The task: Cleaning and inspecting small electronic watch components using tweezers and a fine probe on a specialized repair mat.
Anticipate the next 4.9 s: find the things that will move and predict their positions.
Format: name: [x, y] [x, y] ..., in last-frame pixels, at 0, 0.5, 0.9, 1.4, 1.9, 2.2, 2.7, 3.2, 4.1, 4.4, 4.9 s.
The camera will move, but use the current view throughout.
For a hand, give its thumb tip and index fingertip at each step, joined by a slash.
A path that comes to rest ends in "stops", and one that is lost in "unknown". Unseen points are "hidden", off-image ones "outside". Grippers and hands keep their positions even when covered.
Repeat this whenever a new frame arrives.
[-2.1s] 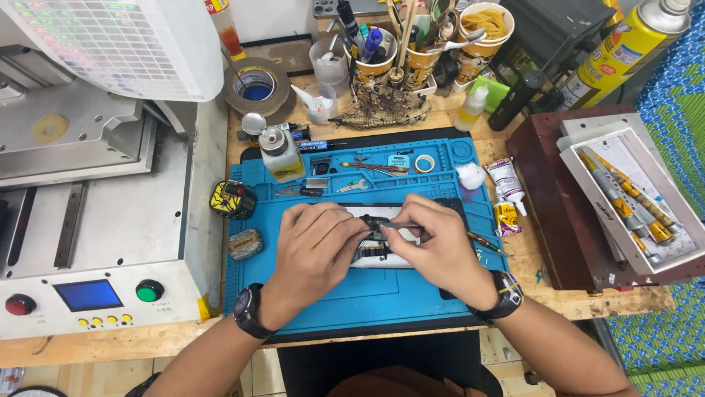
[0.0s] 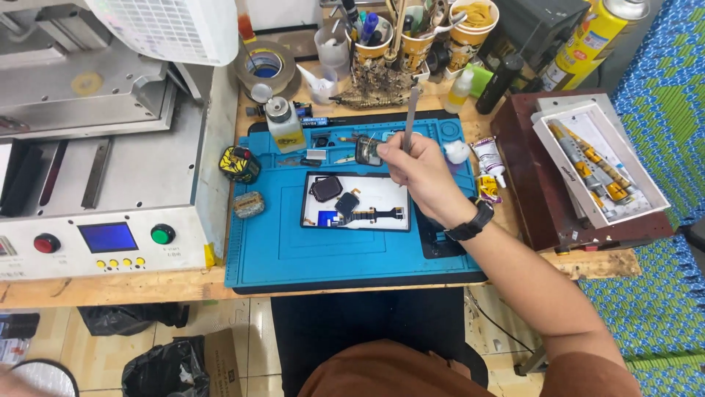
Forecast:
open smartwatch body: [369, 151] [378, 145] [364, 153] [360, 156] [361, 159] [360, 160] [361, 161] [359, 162] stops
long metal tweezers: [411, 119] [414, 142] [398, 152] [389, 158] [388, 166] [388, 167] stops
left hand: [72, 329]/[27, 328] [366, 161]/[356, 138] [356, 167]/[351, 156] [354, 167]/[347, 158] [350, 164]/[346, 154] [347, 162]/[345, 154] [348, 164]/[345, 153] [344, 159]/[345, 154] [348, 160]/[347, 159] stops
right hand: [377, 146]/[388, 159] [390, 144]/[397, 152] [378, 153]/[386, 161] [372, 157]/[382, 163] [372, 159]/[381, 166] [371, 161]/[380, 167] stops

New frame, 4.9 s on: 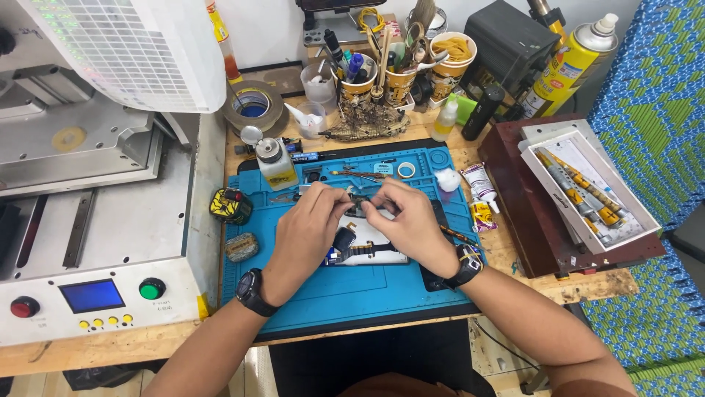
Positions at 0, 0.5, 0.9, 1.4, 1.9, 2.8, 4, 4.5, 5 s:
long metal tweezers: [387, 208] [388, 208] [386, 208] [389, 211] [389, 206] [391, 206] [400, 194] [400, 181] [395, 191]
left hand: [347, 202]/[347, 201] [350, 205]/[348, 205] [351, 206]/[349, 204] [353, 208]/[350, 206] [349, 205]/[347, 204] [354, 209]/[353, 206] [327, 190]/[326, 189] [279, 254]/[270, 251] outside
right hand: [364, 204]/[375, 210] [368, 201]/[377, 208] [364, 206]/[375, 215] [367, 205]/[375, 213] [370, 200]/[377, 210] [370, 200]/[379, 208] [376, 193]/[383, 203] [375, 192]/[386, 205] [371, 203]/[377, 210]

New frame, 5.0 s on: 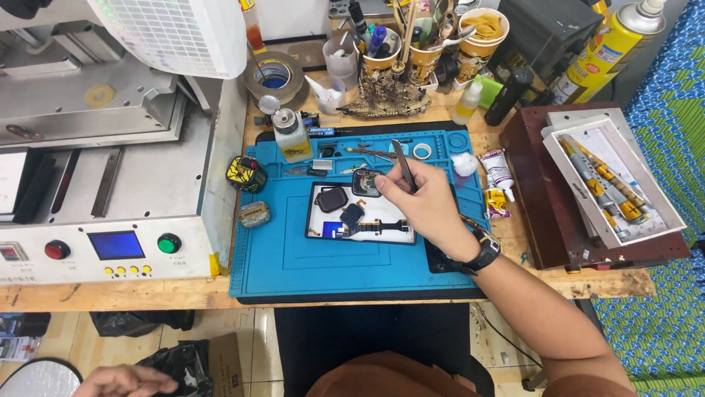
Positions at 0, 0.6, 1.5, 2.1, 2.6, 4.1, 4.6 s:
open smartwatch body: [366, 183] [381, 166] [369, 181] [369, 181] [369, 183] [370, 181] [372, 177]
long metal tweezers: [404, 168] [417, 157] [400, 176] [399, 177] [399, 183] [402, 174] [406, 162]
left hand: [166, 387]/[150, 382] [364, 175]/[360, 165] [355, 184]/[358, 178] [357, 184]/[358, 176] [355, 180]/[357, 177] [342, 174]/[339, 176] [344, 167]/[331, 160]
right hand: [379, 178]/[385, 186] [392, 165]/[399, 172] [379, 178]/[388, 185] [380, 177]/[387, 185] [378, 180]/[386, 185] [382, 177]/[388, 184] [384, 174]/[389, 182]

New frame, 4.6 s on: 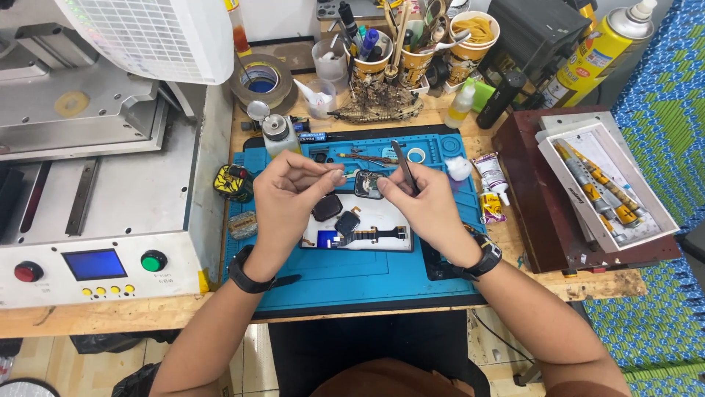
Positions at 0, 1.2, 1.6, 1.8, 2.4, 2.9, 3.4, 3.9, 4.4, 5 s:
long metal tweezers: [404, 169] [397, 182] [397, 180] [396, 179] [399, 179] [393, 181] [387, 187] [391, 184] [397, 192] [394, 184]
left hand: [342, 176]/[328, 168] [355, 189]/[358, 183] [354, 192]/[355, 187] [353, 192]/[352, 188] [357, 190]/[357, 187] [354, 192]/[353, 188] stops

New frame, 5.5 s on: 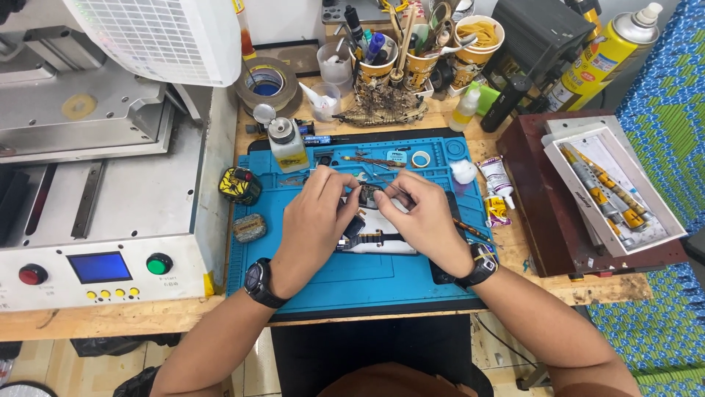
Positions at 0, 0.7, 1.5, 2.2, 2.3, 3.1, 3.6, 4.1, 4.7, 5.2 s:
long metal tweezers: [398, 197] [399, 198] [398, 198] [397, 199] [400, 201] [401, 202] [409, 186] [405, 191] [402, 186] [403, 184]

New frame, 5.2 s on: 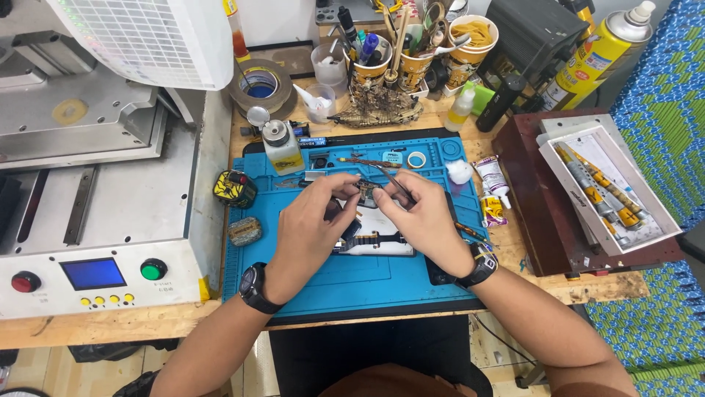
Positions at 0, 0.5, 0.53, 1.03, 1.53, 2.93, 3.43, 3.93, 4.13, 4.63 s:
open smartwatch body: [368, 194] [367, 190] [368, 189] [392, 165] [387, 171] [393, 167] [371, 184] [344, 184] [348, 188] [354, 194]
long metal tweezers: [399, 186] [403, 180] [405, 177] [433, 146] [427, 153] [440, 151] [415, 163] [443, 197] [418, 218] [413, 216]
left hand: [355, 199]/[356, 181] [346, 192]/[345, 186] [343, 189]/[342, 187] [329, 194]/[329, 197] outside [377, 224]/[368, 203] [382, 205]/[372, 159] [353, 201]/[340, 163] [359, 206]/[344, 164] [364, 214]/[351, 172]
right hand: [377, 191]/[383, 199] [380, 188]/[386, 197] [382, 185]/[388, 194] [401, 164]/[410, 177] [398, 173]/[409, 183] [404, 164]/[410, 180] [383, 180]/[389, 198] [434, 190]/[403, 181] [386, 213]/[384, 197] [380, 207]/[374, 196]

